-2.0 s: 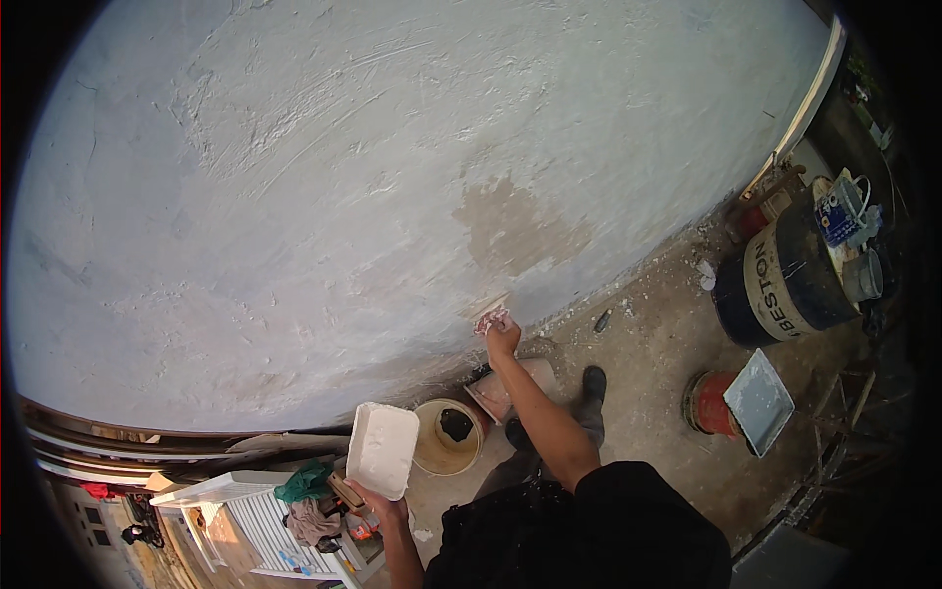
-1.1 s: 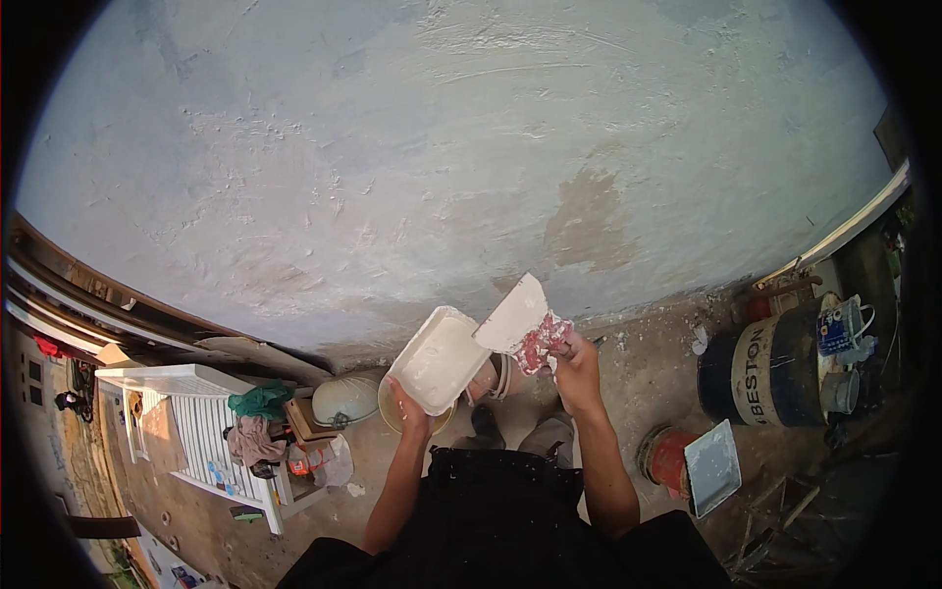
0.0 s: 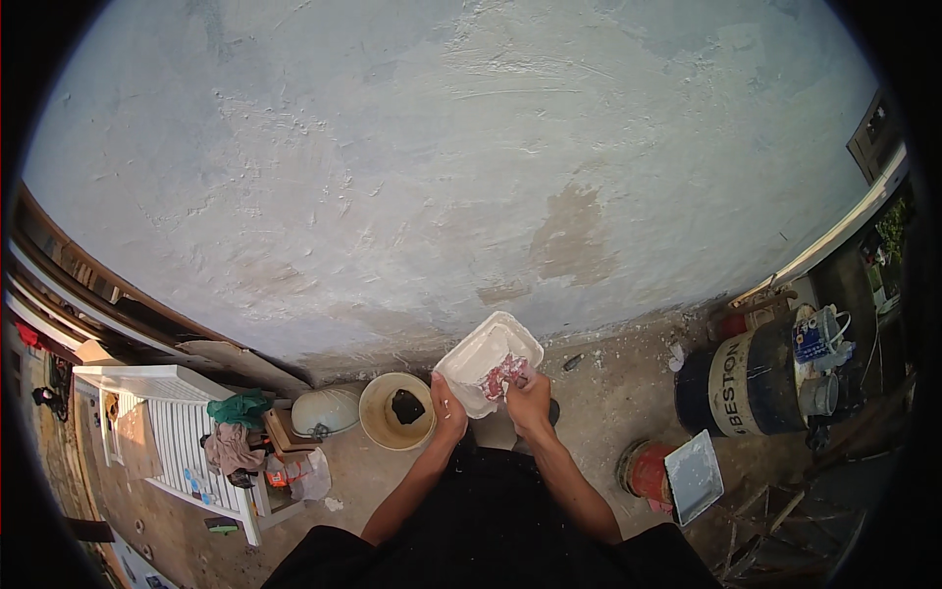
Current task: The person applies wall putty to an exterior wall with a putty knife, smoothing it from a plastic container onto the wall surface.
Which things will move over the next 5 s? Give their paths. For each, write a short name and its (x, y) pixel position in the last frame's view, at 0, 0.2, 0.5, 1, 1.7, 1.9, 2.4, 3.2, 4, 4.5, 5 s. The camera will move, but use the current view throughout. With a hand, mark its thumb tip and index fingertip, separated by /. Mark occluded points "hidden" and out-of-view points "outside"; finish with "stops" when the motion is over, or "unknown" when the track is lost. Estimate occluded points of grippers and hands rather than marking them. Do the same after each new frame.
white rectangular plastic putty container: (486, 359) (490, 361) (493, 361) (485, 367) (467, 362) (463, 362) (445, 363) (432, 364) (371, 393) (372, 388) (363, 395)
wide putty knife with red handle: (505, 373) (506, 372) (503, 372) (508, 369) (523, 363) (521, 364) (497, 374) (492, 375) (496, 314) (495, 338) (500, 321)
left hand: (435, 374)/(456, 364) (437, 375)/(459, 364) (439, 372)/(461, 362) (436, 372)/(456, 366) (420, 368)/(444, 359) (414, 368)/(440, 358) (397, 371)/(421, 357) (383, 374)/(407, 359) (329, 409)/(348, 391) (327, 405)/(345, 385) (321, 412)/(338, 393)
right hand: (502, 379)/(500, 364) (504, 379)/(502, 361) (507, 383)/(507, 360) (510, 386)/(514, 363) (530, 385)/(531, 370) (526, 385)/(528, 370) (506, 392)/(507, 373) (502, 393)/(498, 375) (493, 314)/(497, 309) (495, 344)/(500, 336) (500, 325)/(502, 317)

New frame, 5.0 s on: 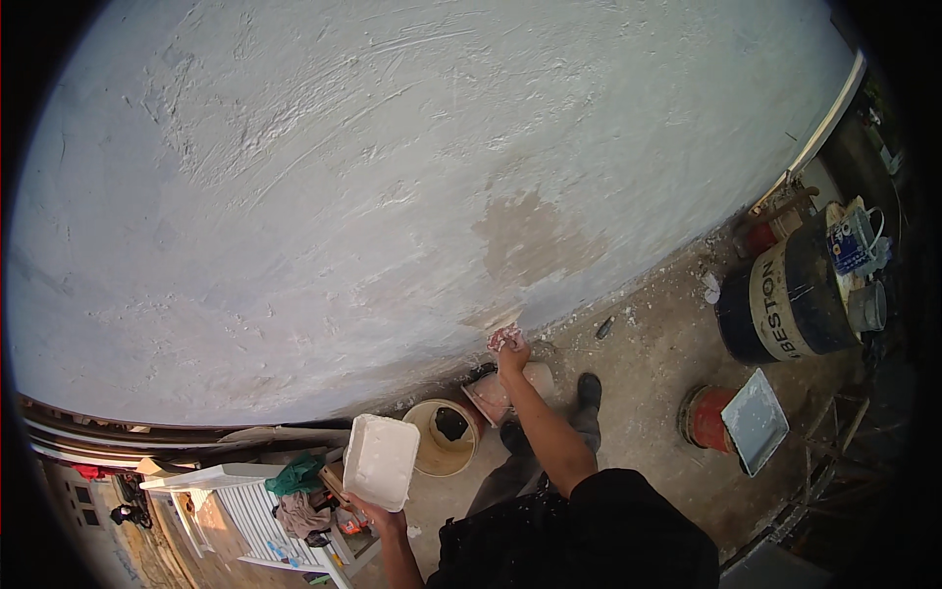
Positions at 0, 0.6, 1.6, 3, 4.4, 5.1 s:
white rectangular plastic putty container: (380, 462) (381, 458) (382, 462) (478, 418) (500, 489) (471, 449)
wide putty knife with red handle: (505, 334) (481, 338) (503, 336) (505, 443) (514, 512) (508, 482)
left hand: (342, 493)/(357, 465) (344, 491)/(357, 463) (344, 497)/(359, 467) (423, 443)/(448, 421) (445, 494)/(466, 489) (418, 448)/(449, 440)
right hand: (506, 338)/(506, 330) (478, 345)/(479, 336) (499, 344)/(500, 332) (509, 452)/(501, 439) (518, 521)/(520, 503) (516, 498)/(517, 483)

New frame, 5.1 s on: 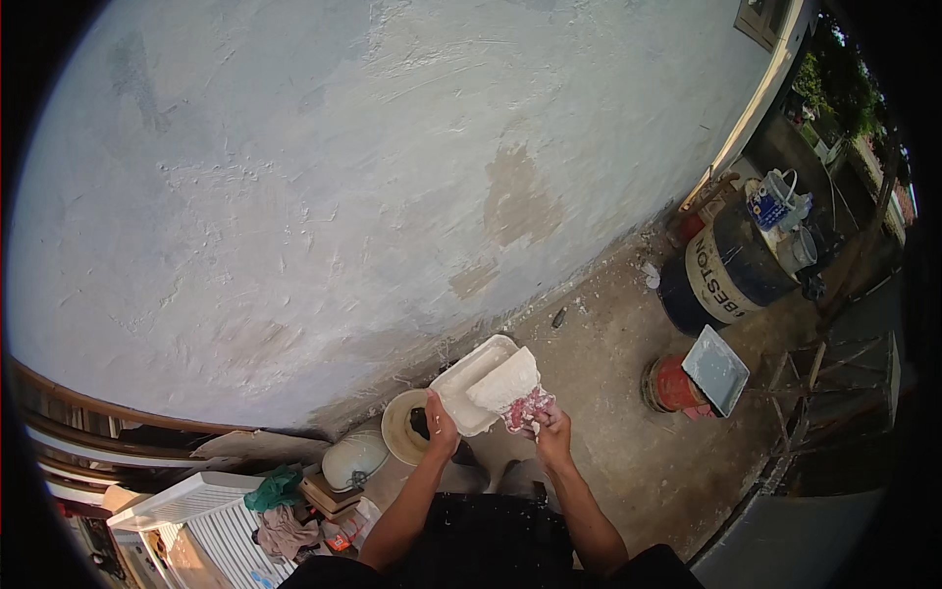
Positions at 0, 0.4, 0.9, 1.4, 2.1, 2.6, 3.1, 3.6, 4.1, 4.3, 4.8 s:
white rectangular plastic putty container: (477, 384) (463, 375) (459, 371) (427, 392) (418, 411) (416, 414) (415, 418) (419, 423) (423, 431) (435, 421) (479, 383)
wide putty knife with red handle: (520, 401) (506, 388) (496, 367) (484, 332) (490, 328) (470, 323) (491, 316) (462, 328) (449, 337) (496, 377) (535, 391)
left hand: (428, 390)/(454, 382) (423, 385)/(440, 377) (424, 381)/(438, 373) (391, 402)/(404, 394) (381, 423)/(394, 415) (378, 427)/(391, 418) (377, 433)/(391, 423) (380, 441)/(394, 428) (383, 452)/(398, 435) (396, 446)/(412, 427) (432, 414)/(449, 392)
right hand: (531, 414)/(529, 399) (516, 401)/(512, 386) (509, 373)/(504, 363) (488, 340)/(487, 328) (494, 334)/(492, 323) (469, 328)/(471, 316) (498, 327)/(495, 315) (461, 333)/(462, 322) (456, 350)/(455, 333) (512, 386)/(505, 368) (545, 395)/(537, 386)

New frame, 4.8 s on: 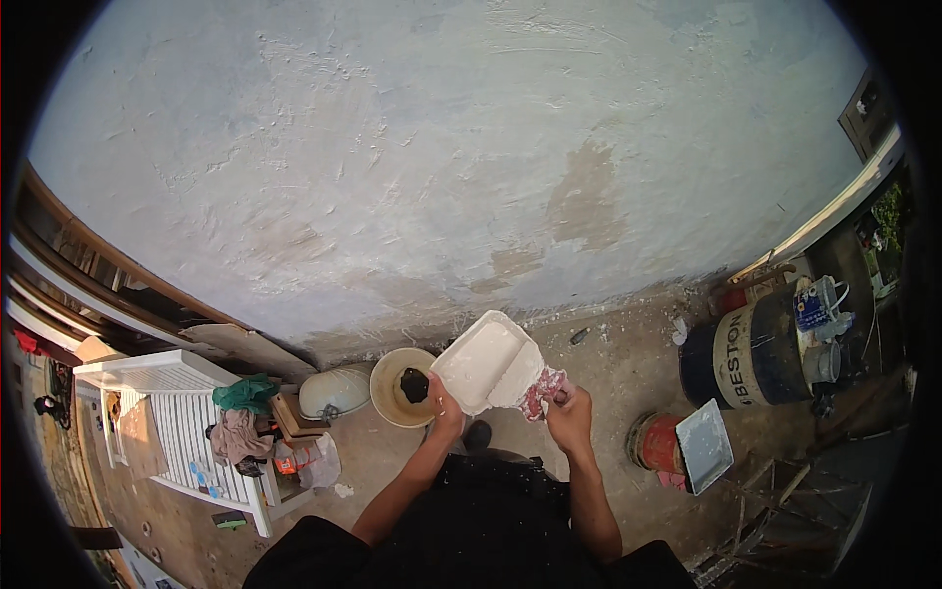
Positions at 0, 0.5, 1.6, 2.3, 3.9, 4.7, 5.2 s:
white rectangular plastic putty container: (484, 361) (491, 353) (506, 359) (484, 352) (363, 355) (330, 364) (330, 360)
wide putty knife with red handle: (536, 387) (518, 383) (516, 373) (528, 370) (478, 256) (487, 305) (458, 286)
left hand: (428, 373)/(452, 358) (438, 366)/(460, 354) (453, 363)/(469, 359) (435, 355)/(463, 349) (318, 360)/(343, 351) (285, 362)/(311, 356) (279, 359)/(303, 352)
right hand: (544, 395)/(539, 383) (525, 391)/(522, 381) (521, 380)/(521, 362) (535, 392)/(536, 366) (476, 255)/(481, 251) (490, 312)/(495, 306) (455, 298)/(461, 291)

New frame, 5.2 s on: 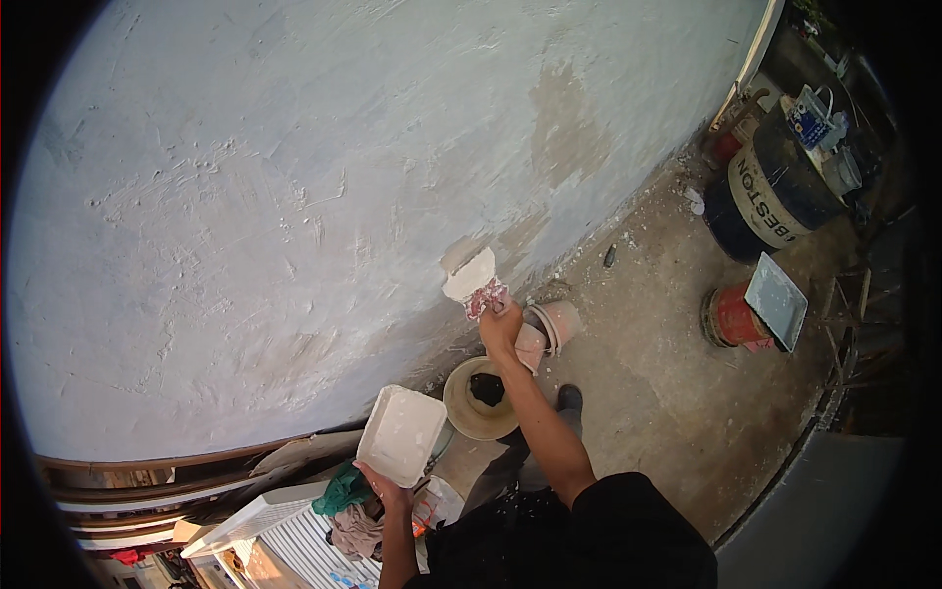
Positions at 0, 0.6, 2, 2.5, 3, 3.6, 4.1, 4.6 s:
white rectangular plastic putty container: (400, 434) (395, 446) (396, 449) (394, 443) (394, 444) hidden hidden (432, 410)
wide putty knife with red handle: (480, 290) (492, 289) (481, 285) (496, 308) (482, 285) (493, 306) (463, 272) (517, 352)
right hand: (484, 304)/(486, 293) (490, 297)/(490, 283) (477, 287)/(480, 285) (496, 318)/(501, 311) (477, 290)/(476, 285) (496, 316)/(497, 308) (458, 279)/(461, 277) (535, 367)/(524, 348)

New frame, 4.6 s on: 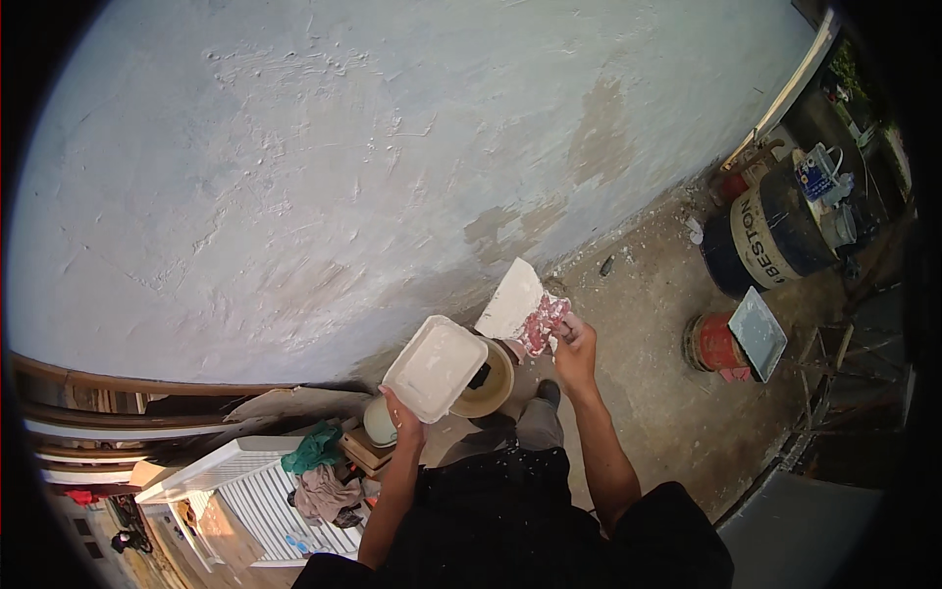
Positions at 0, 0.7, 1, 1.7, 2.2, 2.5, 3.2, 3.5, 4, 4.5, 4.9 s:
white rectangular plastic putty container: (434, 368) (463, 355) (463, 358) (467, 353) (476, 351) (482, 352) (486, 357) (484, 355) (457, 354) (451, 355) (435, 355)
wide putty knife with red handle: (531, 315) (509, 365) (509, 356) (507, 365) (493, 373) (491, 367) (501, 364) (505, 362) (509, 358) (501, 358) (483, 357)
left hand: (378, 389)/(400, 371) (413, 383)/(433, 360) (417, 385)/(436, 364) (419, 384)/(440, 368) (426, 382)/(445, 362) (434, 383)/(451, 367) (436, 379)/(453, 362) (435, 379)/(450, 363) (411, 375)/(436, 357) (405, 374)/(429, 355) (392, 378)/(415, 356)
right hand: (545, 331)/(538, 312) (517, 372)/(516, 366) (514, 366)/(522, 360) (513, 370)/(516, 368) (502, 374)/(497, 368) (498, 371)/(494, 367) (511, 368)/(503, 354) (515, 370)/(507, 356) (527, 375)/(520, 356) (519, 374)/(510, 356) (501, 371)/(491, 349)

